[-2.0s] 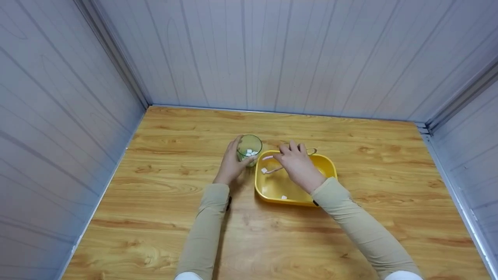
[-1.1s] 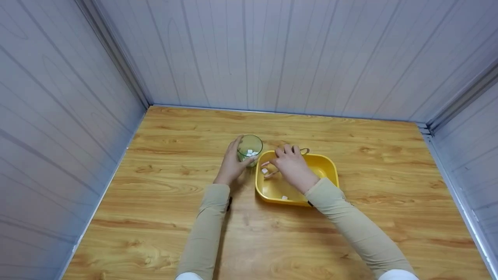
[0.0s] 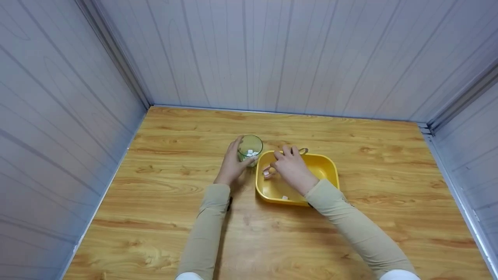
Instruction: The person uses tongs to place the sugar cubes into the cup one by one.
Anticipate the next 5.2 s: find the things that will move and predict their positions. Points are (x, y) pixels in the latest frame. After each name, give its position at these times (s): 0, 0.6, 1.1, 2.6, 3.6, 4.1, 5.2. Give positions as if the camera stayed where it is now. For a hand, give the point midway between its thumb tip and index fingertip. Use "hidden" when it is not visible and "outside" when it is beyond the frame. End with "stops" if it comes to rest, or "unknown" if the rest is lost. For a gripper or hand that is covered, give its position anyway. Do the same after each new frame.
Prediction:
pink-tipped metal tongs: (285, 162) (286, 163) (286, 163) (298, 153) (284, 139) (281, 140) (282, 142)
white sugar cube: (266, 173) (267, 174) (267, 174) (274, 163) (260, 147) (257, 149) hidden
right hand: (274, 167) (274, 167) (274, 167) (285, 156) (271, 142) stops

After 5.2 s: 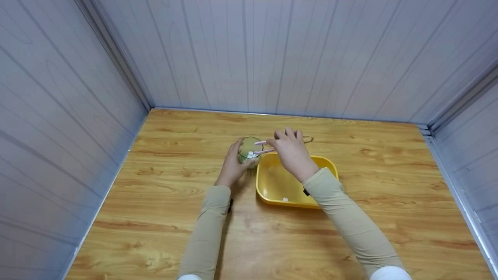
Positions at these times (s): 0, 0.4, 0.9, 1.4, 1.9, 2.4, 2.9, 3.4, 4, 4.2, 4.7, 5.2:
pink-tipped metal tongs: (282, 144) (285, 144) (292, 149) (296, 158) (299, 170) (301, 186) (297, 204) (295, 219) stops
right hand: (270, 145) (275, 143) (280, 147) (285, 157) (288, 170) (291, 185) (287, 203) (285, 217) stops

